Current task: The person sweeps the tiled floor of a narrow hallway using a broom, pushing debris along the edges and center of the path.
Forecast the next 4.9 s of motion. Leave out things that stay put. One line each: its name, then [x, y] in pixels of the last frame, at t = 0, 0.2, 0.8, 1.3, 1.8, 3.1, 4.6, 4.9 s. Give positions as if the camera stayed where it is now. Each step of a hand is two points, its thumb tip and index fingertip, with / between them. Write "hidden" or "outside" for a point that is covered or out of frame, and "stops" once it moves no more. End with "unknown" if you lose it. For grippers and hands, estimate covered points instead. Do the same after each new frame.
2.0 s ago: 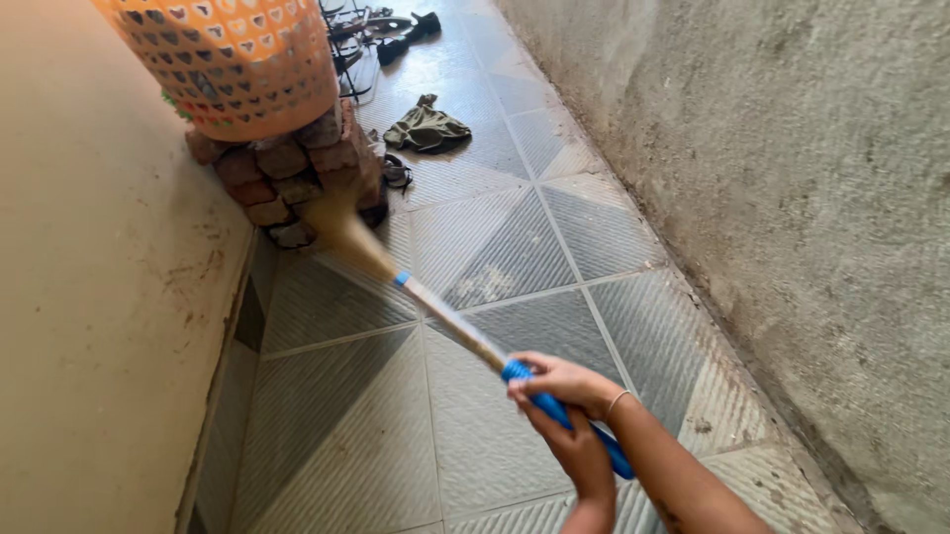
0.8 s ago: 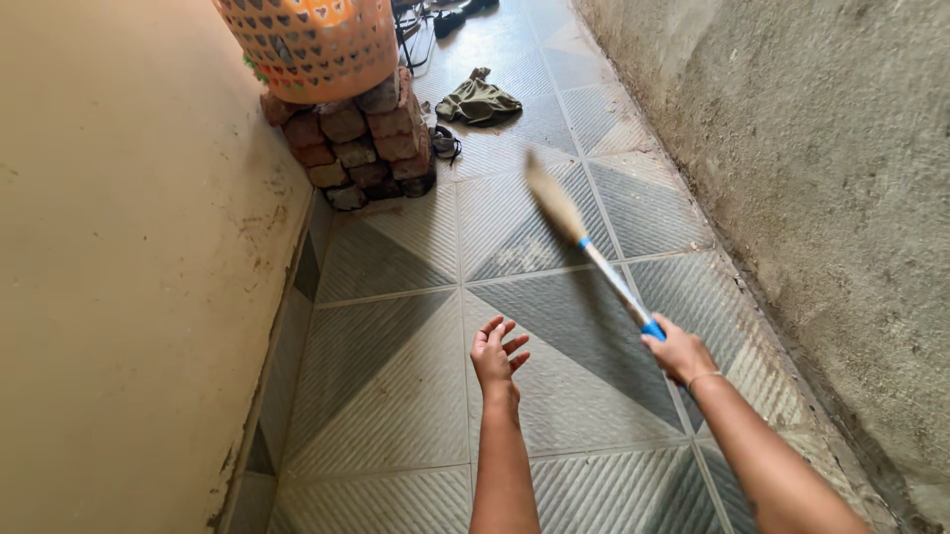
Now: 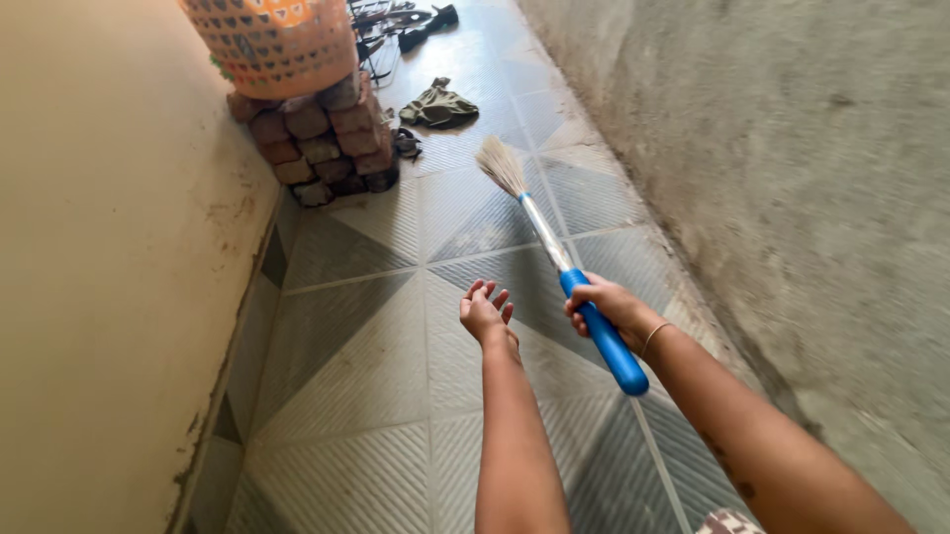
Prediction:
grass broom with blue handle: [543, 231] [566, 226] [632, 253] [584, 255] [586, 259] [412, 357] [454, 340] [514, 277]
left hand: [482, 291]/[480, 282] [513, 297]/[511, 286] [513, 358]/[515, 350] [478, 320]/[479, 313] [520, 311]/[521, 306] [479, 375]/[450, 373] [531, 366]/[479, 370] [561, 333]/[518, 312]
right hand: [569, 298]/[565, 284] [592, 292]/[588, 284] [620, 294]/[617, 302] [560, 313]/[571, 300] [565, 306]/[575, 294] [532, 374]/[519, 366] [567, 382]/[547, 380] [573, 353]/[560, 343]

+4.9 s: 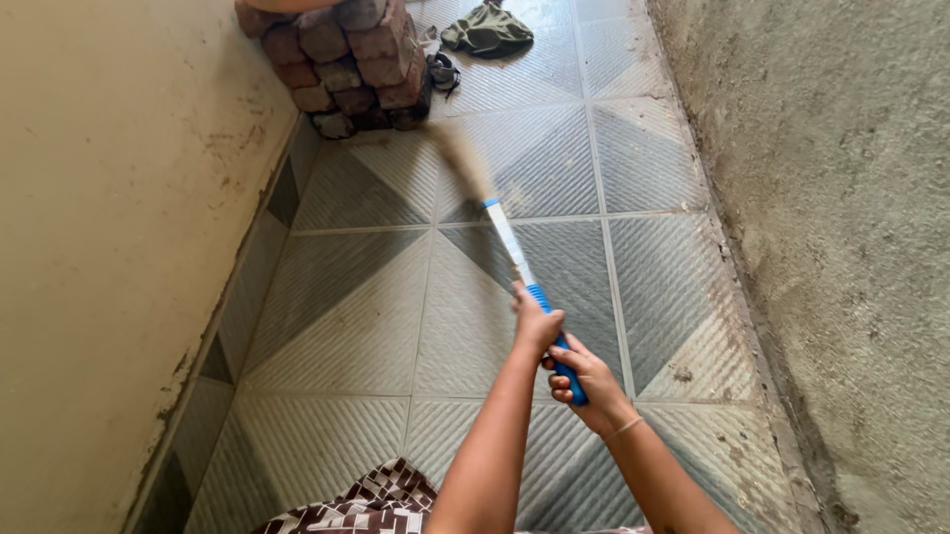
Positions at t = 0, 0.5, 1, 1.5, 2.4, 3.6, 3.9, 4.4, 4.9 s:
grass broom with blue handle: [509, 242] [431, 323] [555, 237] [596, 286] [552, 231] [572, 215] [593, 231] [388, 295] [459, 252]
left hand: [558, 311]/[514, 279] [514, 355]/[457, 353] [572, 345]/[547, 298] [504, 347]/[514, 329] [455, 339]/[467, 320] [450, 352]/[464, 327] [466, 343]/[481, 322] [445, 311]/[444, 311] [497, 317]/[485, 300]
right hand: [556, 349]/[546, 331] [539, 396]/[517, 375] [594, 342]/[571, 345] [576, 348]/[579, 349] [519, 282]/[533, 278] [572, 277]/[567, 282] [585, 285]/[583, 289] [500, 394]/[487, 363] [529, 349]/[536, 325]

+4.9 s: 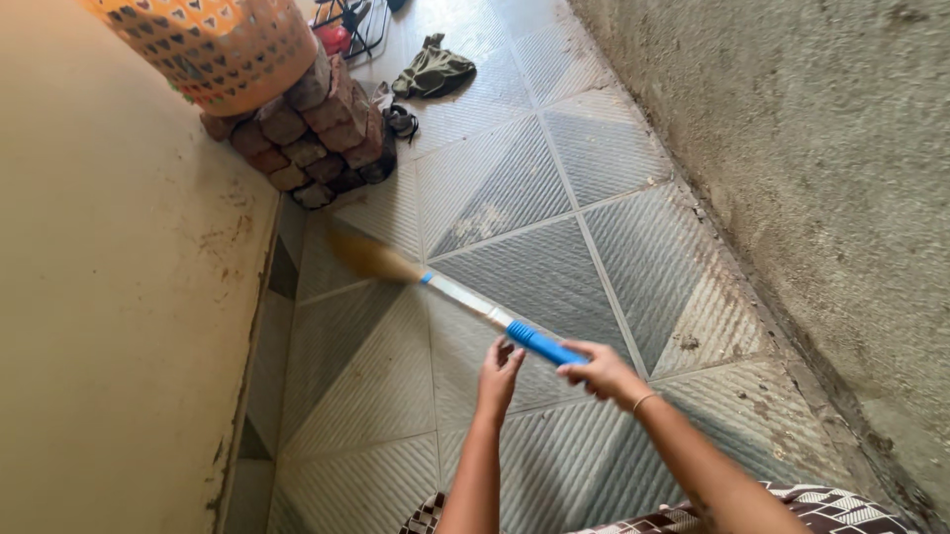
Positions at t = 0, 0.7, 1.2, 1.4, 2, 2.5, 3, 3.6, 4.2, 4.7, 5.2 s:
grass broom with blue handle: [468, 300] [498, 295] [508, 283] [520, 302] [485, 288] [536, 274] [598, 254] [591, 238] [468, 244] [527, 260] [496, 223]
left hand: [522, 350]/[506, 336] [550, 384]/[507, 358] [544, 359]/[523, 357] [538, 356]/[524, 357] [503, 347]/[507, 355] [472, 389]/[499, 374] [568, 368]/[612, 358] [618, 358]/[605, 318] [524, 349]/[502, 312] [507, 346]/[523, 326] [528, 353]/[501, 310]
right hand: [560, 371]/[560, 345] [598, 367]/[597, 340] [602, 361]/[602, 328] [625, 370]/[623, 339] [606, 366]/[602, 333] [632, 350]/[636, 321] [585, 386]/[597, 351] [696, 347]/[681, 325] [580, 307]/[578, 285] [546, 351]/[532, 316] outside

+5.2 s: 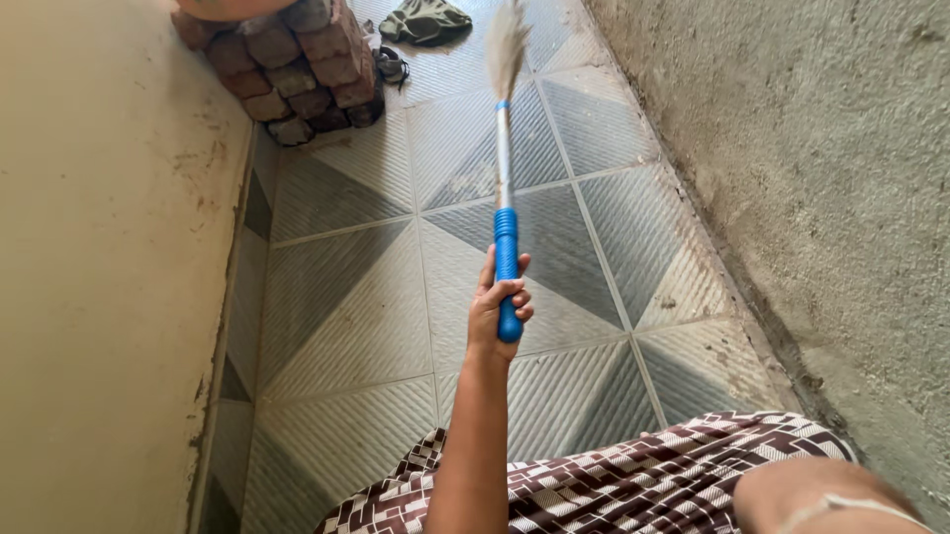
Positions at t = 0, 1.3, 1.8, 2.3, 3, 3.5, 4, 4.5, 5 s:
grass broom with blue handle: [505, 157] [523, 186] [539, 190] [545, 190] [542, 160] [511, 208] [450, 299] [523, 210] [500, 256]
left hand: [518, 285]/[490, 244] [552, 273]/[532, 242] [535, 275]/[533, 251] [532, 294]/[523, 264] [540, 292]/[544, 278] [462, 254]/[462, 247] [488, 283]/[485, 272] [478, 296]/[476, 287] [479, 307]/[475, 298]
right hand: [698, 486]/[603, 420] [544, 254]/[539, 257] [521, 249]/[521, 260] [522, 262]/[518, 271] [547, 269]/[534, 266] [563, 266]/[565, 237] [552, 335]/[534, 300] [571, 295]/[581, 260] [565, 313]/[567, 283]

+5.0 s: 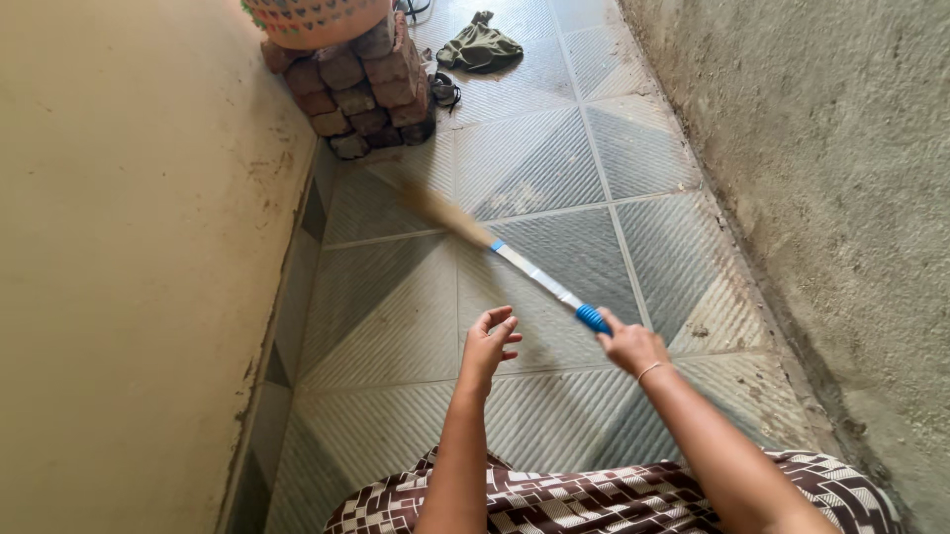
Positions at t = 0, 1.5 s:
grass broom with blue handle: [537, 276] [491, 275]
left hand: [513, 321]/[511, 313] [533, 307]/[506, 292]
right hand: [599, 335]/[602, 307] [582, 339]/[583, 350]

